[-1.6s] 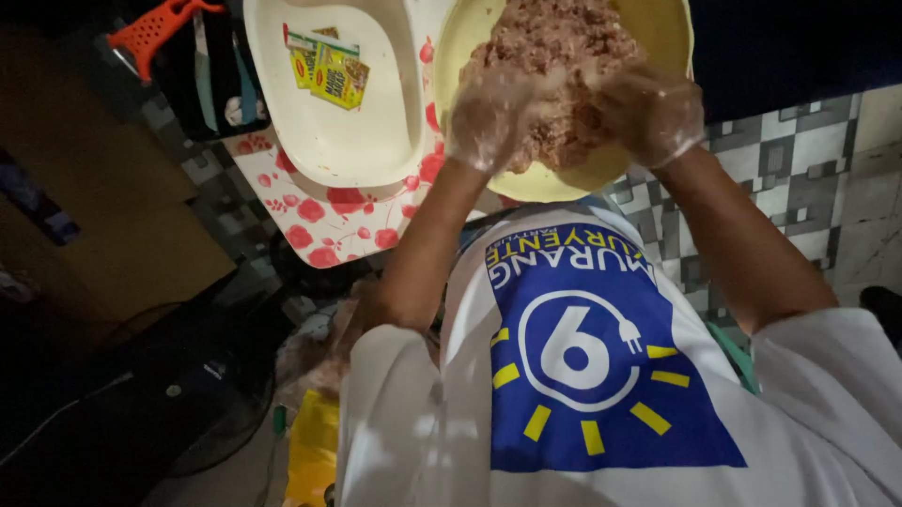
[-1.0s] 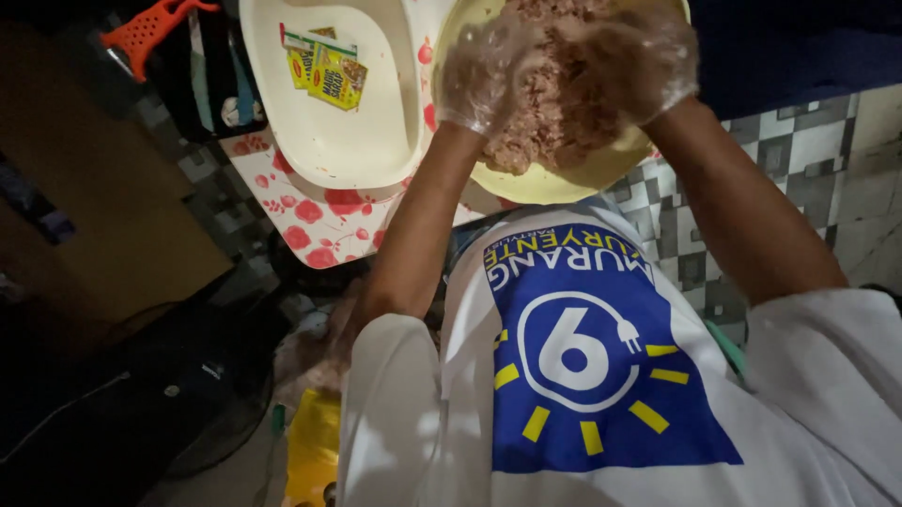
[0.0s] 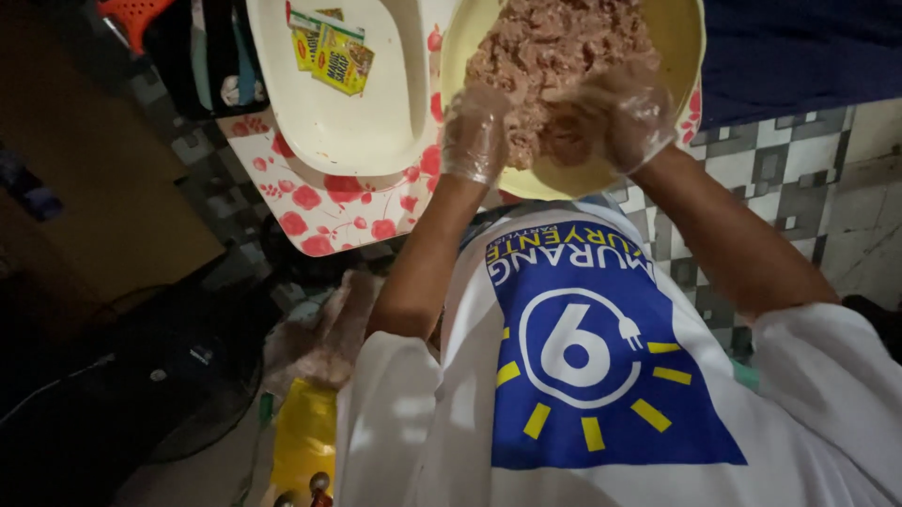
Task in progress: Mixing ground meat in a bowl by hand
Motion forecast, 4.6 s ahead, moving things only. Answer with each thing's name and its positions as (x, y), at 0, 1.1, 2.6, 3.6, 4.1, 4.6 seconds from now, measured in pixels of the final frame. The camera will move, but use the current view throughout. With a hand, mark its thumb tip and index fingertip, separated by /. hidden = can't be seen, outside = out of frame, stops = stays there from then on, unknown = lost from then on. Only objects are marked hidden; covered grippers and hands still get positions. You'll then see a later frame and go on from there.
pink ground meat mixture: (557, 68) (564, 84) (554, 79) (569, 89) (567, 76) (563, 88)
left hand: (478, 114)/(503, 114) (509, 132)/(530, 94) (539, 143)/(522, 129) (546, 159)/(523, 98) (560, 119)/(552, 111) (524, 133)/(518, 133)
right hand: (561, 97)/(566, 96) (606, 129)/(591, 134) (595, 113)/(592, 102) (559, 168)/(595, 97) (560, 124)/(568, 110) (572, 129)/(576, 119)

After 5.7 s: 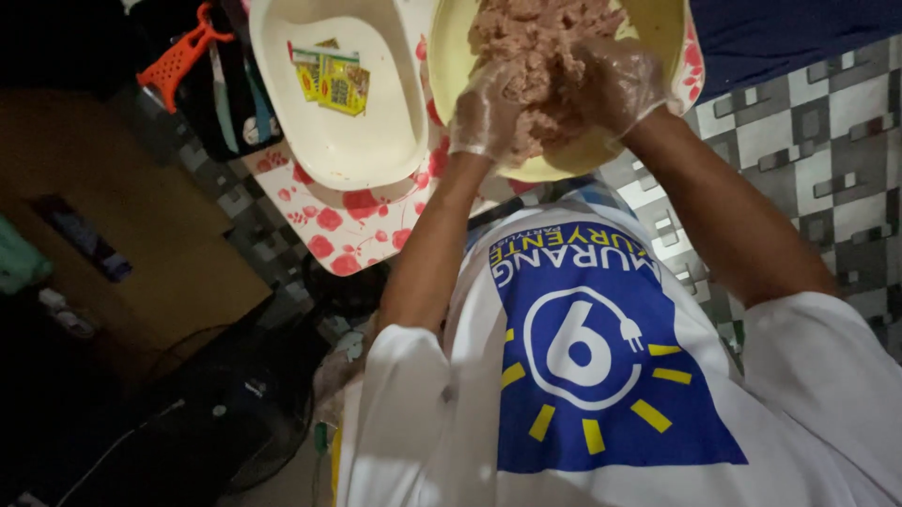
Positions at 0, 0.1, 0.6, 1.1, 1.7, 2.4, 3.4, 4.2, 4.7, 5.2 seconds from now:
pink ground meat mixture: (544, 63) (546, 65) (549, 51) (546, 44) (547, 53) (547, 54) (547, 54) (553, 40) (550, 43) (538, 72)
left hand: (513, 96)/(518, 64) (543, 94)/(519, 61) (530, 61)/(531, 86) (518, 109)/(520, 92) (539, 84)/(480, 42) (545, 109)/(536, 72) (540, 85)/(533, 50) (546, 63)/(553, 25) (515, 62)/(517, 30) (508, 59)/(515, 58)
right hand: (561, 85)/(577, 42) (574, 74)/(575, 41) (560, 91)/(572, 69) (576, 87)/(577, 83) (556, 114)/(576, 87) (567, 106)/(579, 66) (575, 67)/(580, 62) (555, 58)/(549, 49) (573, 29)/(588, 17) (552, 44)/(573, 63)

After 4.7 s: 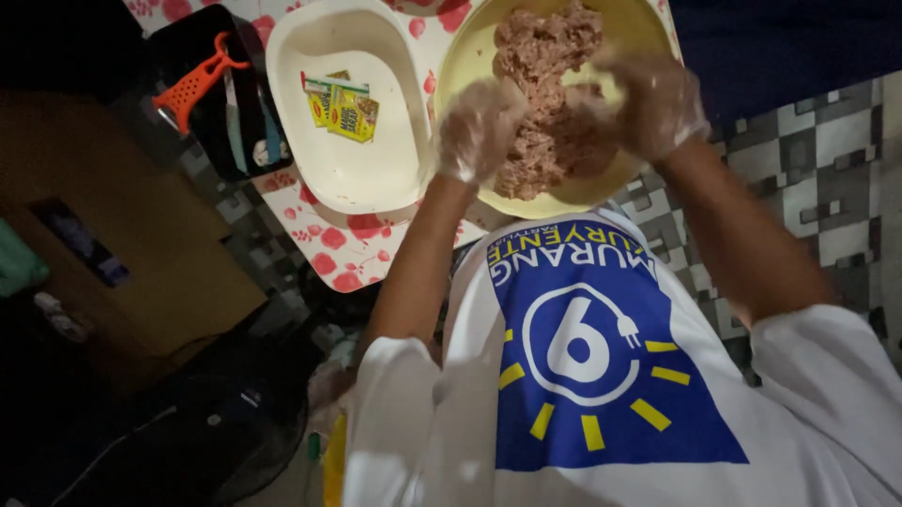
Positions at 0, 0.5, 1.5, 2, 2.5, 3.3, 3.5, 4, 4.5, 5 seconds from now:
pink ground meat mixture: (547, 101) (535, 123) (542, 115) (553, 127) (534, 123) (535, 122) (539, 125) (541, 119) (539, 108) (544, 112)
left hand: (514, 115)/(517, 88) (508, 111)/(515, 110) (556, 81)/(564, 38) (537, 96)/(549, 72) (509, 98)/(506, 64) (541, 100)/(526, 41) (516, 81)/(531, 81) (534, 101)/(528, 43) (495, 102)/(509, 48) (508, 83)/(517, 61)
right hand: (569, 93)/(582, 82) (549, 100)/(568, 117) (537, 127)/(553, 80) (549, 95)/(565, 77) (540, 115)/(567, 89) (536, 92)/(529, 27) (543, 92)/(552, 83) (531, 99)/(539, 39) (563, 131)/(568, 29) (536, 81)/(547, 69)

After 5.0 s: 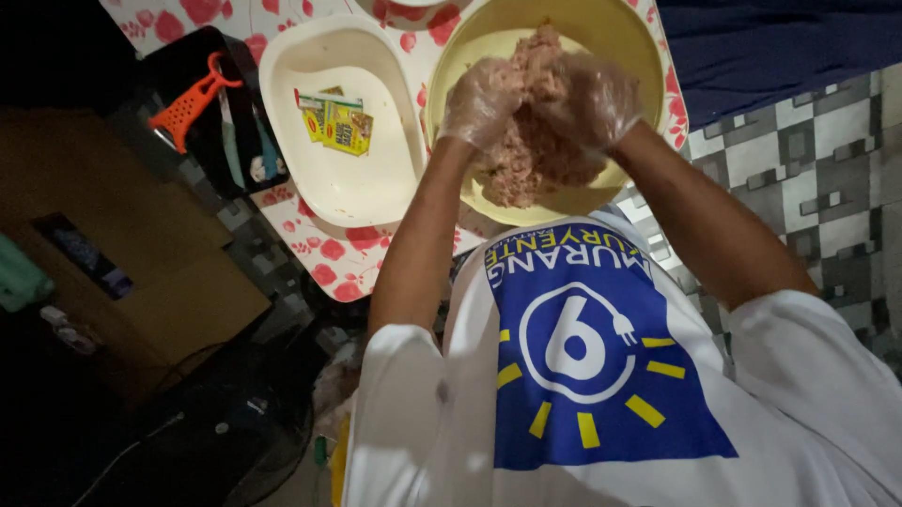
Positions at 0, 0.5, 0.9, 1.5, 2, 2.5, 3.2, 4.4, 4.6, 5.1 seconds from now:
pink ground meat mixture: (541, 123) (536, 119) (538, 112) (532, 111) (531, 104) (528, 112) (537, 108) (529, 119) (533, 123) (532, 104)
left hand: (504, 94)/(513, 71) (500, 69)/(503, 53) (518, 87)/(493, 43) (492, 117)/(506, 72) (506, 130)/(481, 88) (503, 107)/(506, 59) (497, 108)/(518, 54) (474, 73)/(496, 48) (477, 103)/(490, 64) (509, 125)/(466, 74)
right hand: (533, 92)/(543, 80) (522, 78)/(533, 90) (560, 75)/(574, 33) (538, 88)/(544, 86) (539, 127)/(561, 115) (531, 103)/(539, 71) (532, 100)/(543, 80) (553, 95)/(564, 73) (570, 99)/(575, 77) (542, 125)/(552, 110)

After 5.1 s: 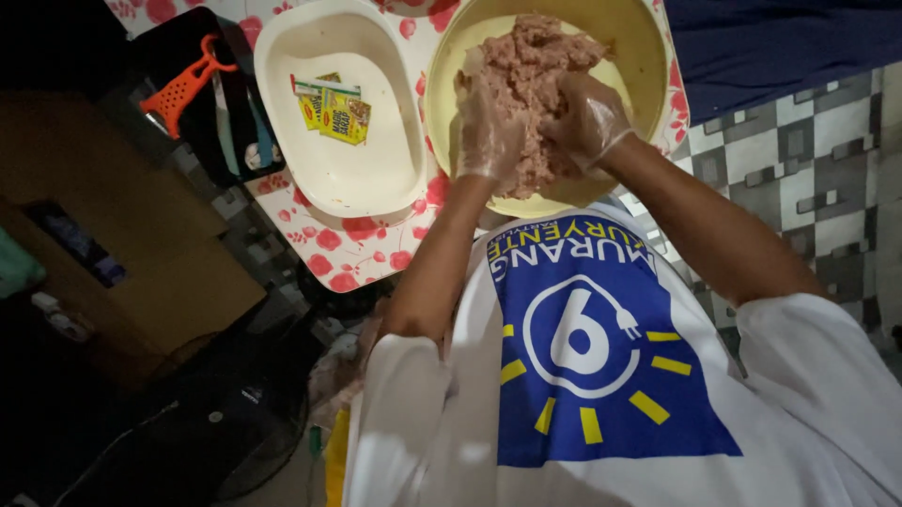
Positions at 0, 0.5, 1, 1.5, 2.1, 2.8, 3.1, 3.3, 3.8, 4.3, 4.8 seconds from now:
pink ground meat mixture: (536, 99) (534, 101) (531, 80) (537, 87) (536, 93) (535, 93) (534, 82) (533, 93) (530, 82) (534, 91) (538, 91)
left hand: (511, 119)/(469, 66) (518, 129)/(478, 90) (525, 127)/(521, 96) (520, 158)/(507, 135) (502, 130)/(487, 88) (531, 156)/(486, 87) (511, 154)/(499, 135) (526, 139)/(499, 90) (499, 145)/(504, 111) (491, 155)/(499, 126) (518, 120)/(515, 87)
right hand: (545, 119)/(555, 105) (567, 127)/(581, 75) (525, 121)/(556, 104) (565, 148)/(581, 122) (580, 92)/(599, 72) (580, 131)/(605, 69) (566, 120)/(577, 112) (548, 125)/(560, 115) (556, 140)/(572, 129) (570, 127)/(579, 115) (569, 108)/(566, 94)

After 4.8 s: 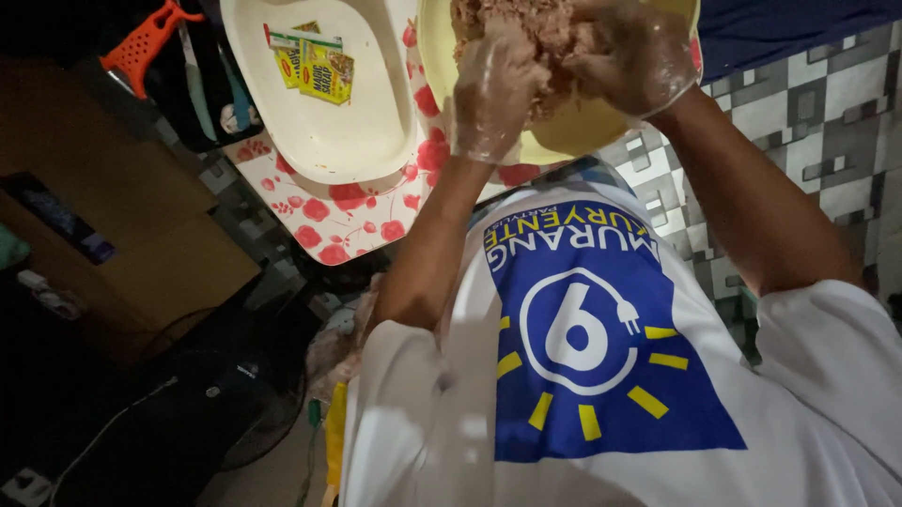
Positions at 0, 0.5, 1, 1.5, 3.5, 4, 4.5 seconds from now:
pink ground meat mixture: (536, 39) (533, 35) (542, 49) (550, 26) (528, 60) (515, 64) (539, 72)
left hand: (514, 75)/(510, 36) (529, 84)/(538, 76) (496, 69)/(512, 36) (457, 59)/(512, 23) (517, 120)/(493, 84) (481, 88)/(497, 61) (501, 102)/(524, 83)
right hand: (570, 59)/(566, 43) (569, 72)/(575, 89) (567, 79)/(561, 84) (525, 101)/(514, 64) (570, 23)/(575, 8) (614, 23)/(627, 27) (615, 27)/(629, 33)

